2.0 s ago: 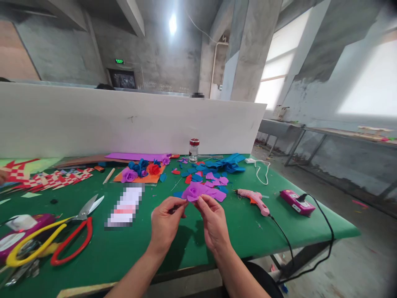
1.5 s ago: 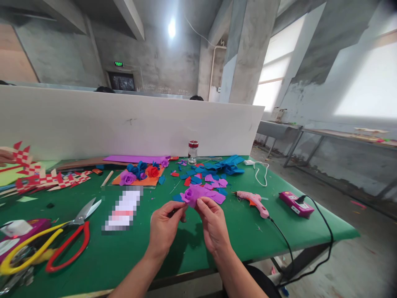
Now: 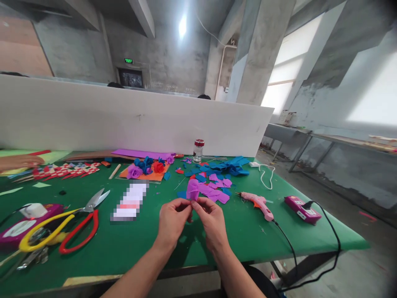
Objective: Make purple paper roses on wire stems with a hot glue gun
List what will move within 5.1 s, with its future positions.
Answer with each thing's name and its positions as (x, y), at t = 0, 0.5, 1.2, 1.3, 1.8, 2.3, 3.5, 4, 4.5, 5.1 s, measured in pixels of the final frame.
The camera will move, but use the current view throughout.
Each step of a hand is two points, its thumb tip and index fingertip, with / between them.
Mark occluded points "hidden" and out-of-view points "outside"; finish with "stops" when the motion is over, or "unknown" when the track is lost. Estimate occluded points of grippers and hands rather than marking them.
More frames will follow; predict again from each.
purple paper rose on wire stem: (193, 191) (199, 186) (175, 204) (175, 205) (174, 206) (177, 204) (189, 192) (190, 191) stops
left hand: (180, 202)/(182, 205) (176, 196)/(176, 195) (157, 194)/(159, 200) (157, 194)/(159, 200) (158, 193)/(157, 202) (160, 190)/(159, 200) (177, 199)/(175, 201) (179, 201)/(177, 203) (179, 199)/(178, 201) (179, 200)/(179, 198)
right hand: (178, 200)/(178, 200) (184, 198)/(181, 200) (168, 214)/(169, 215) (168, 215)/(170, 213) (167, 216)/(165, 216) (169, 214)/(168, 213) (177, 202)/(177, 205) (177, 202)/(177, 206) (180, 200)/(178, 198) (180, 202)/(179, 198)

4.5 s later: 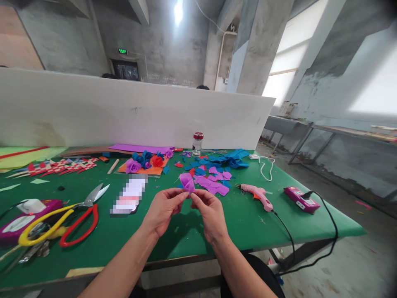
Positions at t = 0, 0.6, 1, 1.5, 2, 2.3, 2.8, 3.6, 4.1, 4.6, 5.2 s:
pink hot glue gun: (257, 194) (257, 194) (257, 194) (257, 194) (257, 194) (257, 194) (257, 194) (247, 185) (234, 191) (224, 192) (224, 192)
left hand: (177, 192)/(176, 193) (177, 192)/(177, 191) (181, 195)/(179, 193) stops
right hand: (178, 192)/(177, 191) (178, 194)/(177, 191) (179, 192)/(180, 193) (181, 193)/(179, 195) (181, 192)/(179, 192) (184, 192)/(181, 192) (263, 193)/(261, 197) (240, 193)/(238, 190) (221, 202)/(219, 205) (212, 203)/(206, 192) (212, 202)/(206, 192)

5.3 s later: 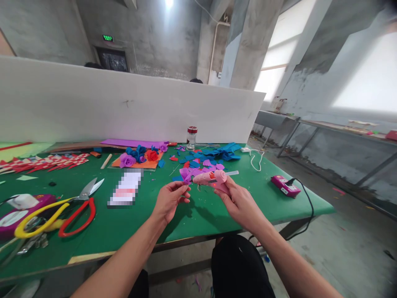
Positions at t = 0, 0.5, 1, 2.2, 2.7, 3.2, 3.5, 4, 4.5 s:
right hand: (203, 189)/(198, 181) (204, 189)/(199, 179) (204, 190)/(199, 180) (205, 192)/(203, 195) (210, 190)/(205, 187) (206, 191)/(201, 187) (206, 191)/(201, 185) (207, 191)/(201, 185) (206, 192)/(202, 190)

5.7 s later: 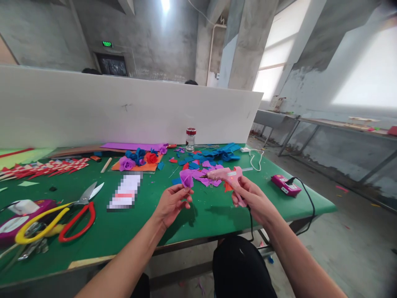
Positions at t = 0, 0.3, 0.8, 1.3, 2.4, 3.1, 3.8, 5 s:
purple paper rose on wire stem: (187, 179) (186, 178) (187, 178) (181, 173) (174, 172) (173, 173) (178, 175) (181, 176)
pink hot glue gun: (230, 176) (236, 178) (246, 184) stops
left hand: (176, 187)/(176, 188) (177, 187)/(176, 188) (177, 187)/(176, 188) (171, 182)/(171, 182) (167, 184)/(165, 183) (167, 185)/(165, 183) (171, 187)/(171, 187) (173, 188)/(173, 188)
right hand: (218, 181)/(216, 182) (226, 181)/(224, 182) (237, 183)/(236, 187) (181, 176)/(174, 174) (172, 191)/(163, 178) (171, 194)/(161, 176) (168, 183)/(167, 182) (168, 184)/(169, 184)

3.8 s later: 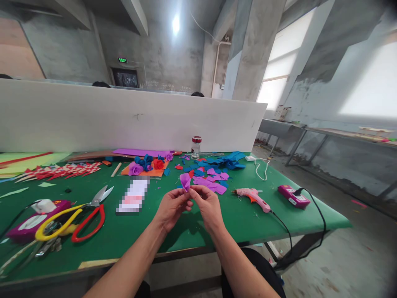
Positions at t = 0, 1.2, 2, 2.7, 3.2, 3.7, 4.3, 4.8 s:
purple paper rose on wire stem: (185, 181) (188, 182) (185, 181) (188, 187) (191, 189) (193, 190) (201, 192) (201, 196)
left hand: (178, 192)/(178, 193) (181, 194)/(180, 194) (176, 191)/(173, 190) (177, 201)/(171, 199) (179, 201)/(175, 199) (180, 203)/(176, 202) stops
right hand: (176, 188)/(175, 187) (175, 190)/(177, 189) (185, 186)/(183, 182) (188, 198)/(188, 201) (185, 197)/(184, 198) (188, 198)/(183, 198) (188, 202)/(187, 201) (186, 201)/(186, 205)

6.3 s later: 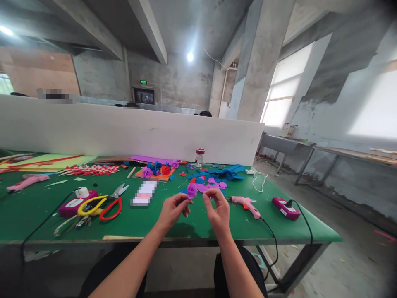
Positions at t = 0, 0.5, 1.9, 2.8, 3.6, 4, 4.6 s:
purple paper rose on wire stem: (192, 190) (194, 191) (190, 197) (192, 197) stops
right hand: (190, 194)/(188, 195) (185, 198)/(179, 196) (179, 199)/(177, 205) (179, 201)/(178, 205) (181, 202)/(179, 205) stops

